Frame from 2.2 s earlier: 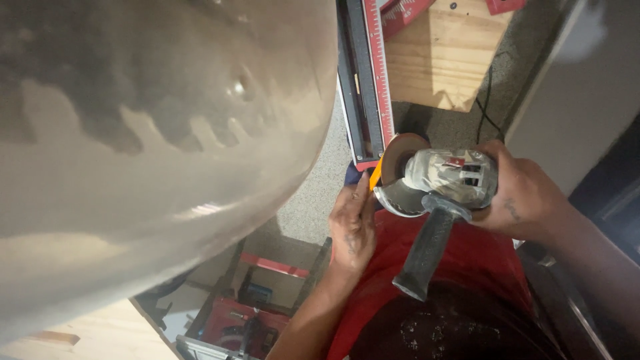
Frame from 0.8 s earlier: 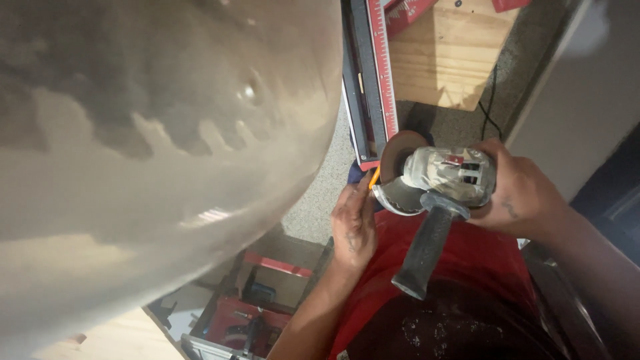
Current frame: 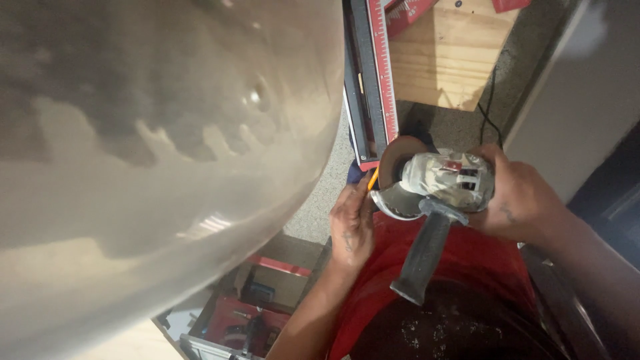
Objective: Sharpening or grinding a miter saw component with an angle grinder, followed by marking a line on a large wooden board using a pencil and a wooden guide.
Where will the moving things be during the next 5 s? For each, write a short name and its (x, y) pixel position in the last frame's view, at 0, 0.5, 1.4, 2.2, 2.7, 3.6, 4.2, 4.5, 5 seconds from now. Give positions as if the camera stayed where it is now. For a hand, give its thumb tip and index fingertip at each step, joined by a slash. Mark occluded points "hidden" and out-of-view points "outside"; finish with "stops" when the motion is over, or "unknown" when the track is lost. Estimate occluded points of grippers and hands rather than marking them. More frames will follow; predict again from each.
angle grinder with gray side handle: (445, 186) (444, 188) (443, 182) (440, 183) (445, 181) (459, 182) (457, 176) (458, 177) (459, 184)
orange carpenter's pencil: (375, 175) (374, 176) (373, 175) (371, 177) (375, 172) (384, 159) stops
left hand: (369, 194)/(371, 174) (370, 193)/(375, 176) (372, 191)/(379, 180) (371, 190)/(379, 177) (371, 188)/(380, 195) (370, 183)/(387, 181) stops
right hand: (449, 221)/(471, 155) (447, 222)/(470, 157) (449, 219)/(474, 150) (443, 218)/(471, 153) (449, 215)/(478, 151) (463, 218)/(473, 154) (461, 216)/(468, 150) (464, 215)/(467, 148) (464, 220)/(468, 160)

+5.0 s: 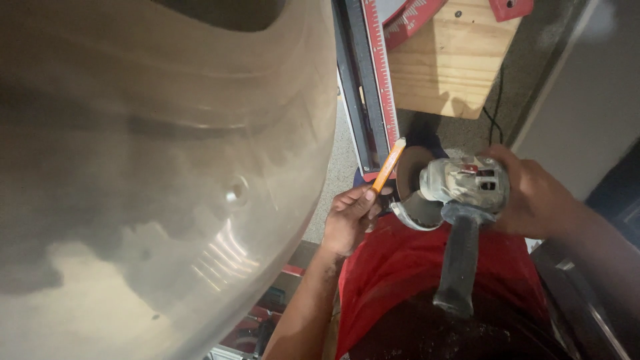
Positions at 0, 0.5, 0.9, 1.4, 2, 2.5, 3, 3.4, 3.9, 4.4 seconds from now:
angle grinder with gray side handle: (463, 190) (460, 187) (458, 193) (455, 196) (452, 191) stops
left hand: (373, 192)/(389, 191) (372, 191)/(390, 195) (373, 192)/(391, 195) (374, 192)/(388, 200) (374, 192)/(383, 204) (374, 191)/(377, 209) (375, 190)/(375, 209) (374, 190)/(373, 211) (375, 192)/(383, 204) (375, 191)/(373, 212)

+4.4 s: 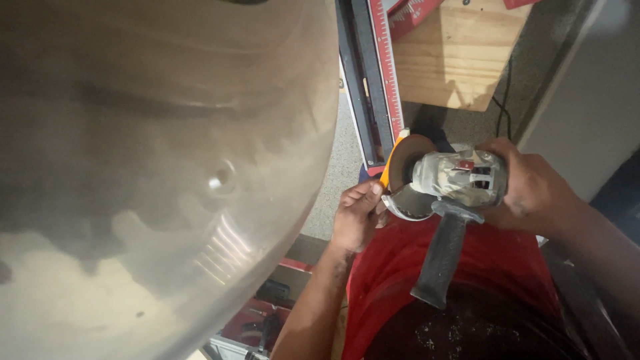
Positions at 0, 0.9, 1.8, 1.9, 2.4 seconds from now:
angle grinder with gray side handle: (456, 185) (456, 185) (463, 184) (457, 184) (535, 180)
left hand: (379, 186)/(378, 208) (379, 187)/(378, 207) (381, 188)/(385, 203) (380, 188)/(379, 208) (378, 189)/(391, 186)
right hand: (469, 217)/(478, 150) (468, 220)/(477, 153) (469, 216)/(484, 151) (471, 215)/(481, 152) (515, 230)/(556, 165)

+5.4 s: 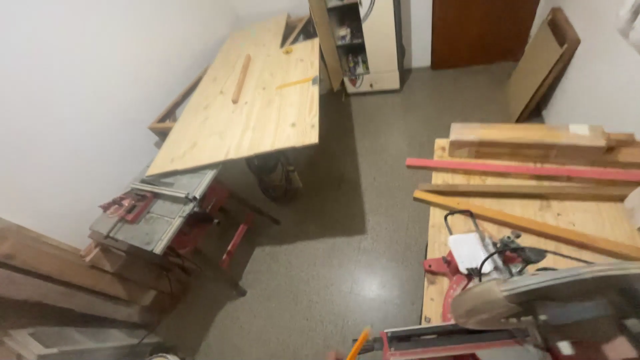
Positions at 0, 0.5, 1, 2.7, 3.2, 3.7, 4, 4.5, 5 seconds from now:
orange carpenter's pencil: (358, 346) (327, 300) (256, 236) (294, 170) (277, 167) (259, 164) (248, 156) (233, 156) (225, 159)
long brown wooden guide strip: (241, 79) (241, 79) (241, 79) (241, 79) (238, 68) (234, 96) (230, 103) (234, 113) (239, 118)
left hand: (297, 287)/(272, 259) (311, 312)/(312, 317) (247, 244)/(257, 251) (232, 109)/(235, 111) (243, 103)/(240, 104) (234, 136)/(230, 137) (228, 145)/(225, 145) (237, 112)/(231, 107) (240, 122)/(235, 110)

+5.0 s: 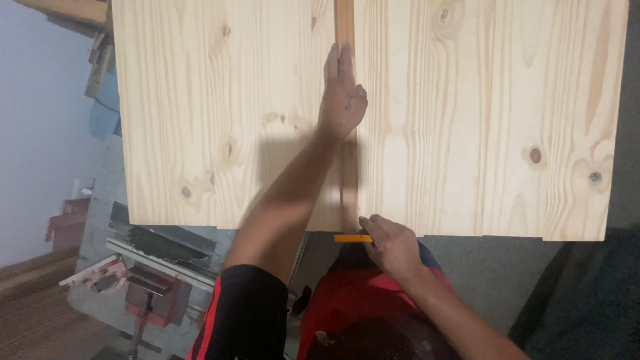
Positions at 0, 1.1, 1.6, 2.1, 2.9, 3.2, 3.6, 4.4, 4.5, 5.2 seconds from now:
long brown wooden guide strip: (346, 65) (350, 43) (349, 43) (352, 36) (351, 37) (350, 40) (348, 43) (348, 52) stops
right hand: (368, 235)/(361, 220) (364, 237)/(359, 209) (369, 232)/(352, 210) (367, 233)/(352, 208) (367, 232)/(352, 209) (366, 234)/(352, 211) (367, 232)/(352, 210) (365, 240)/(365, 222) stops

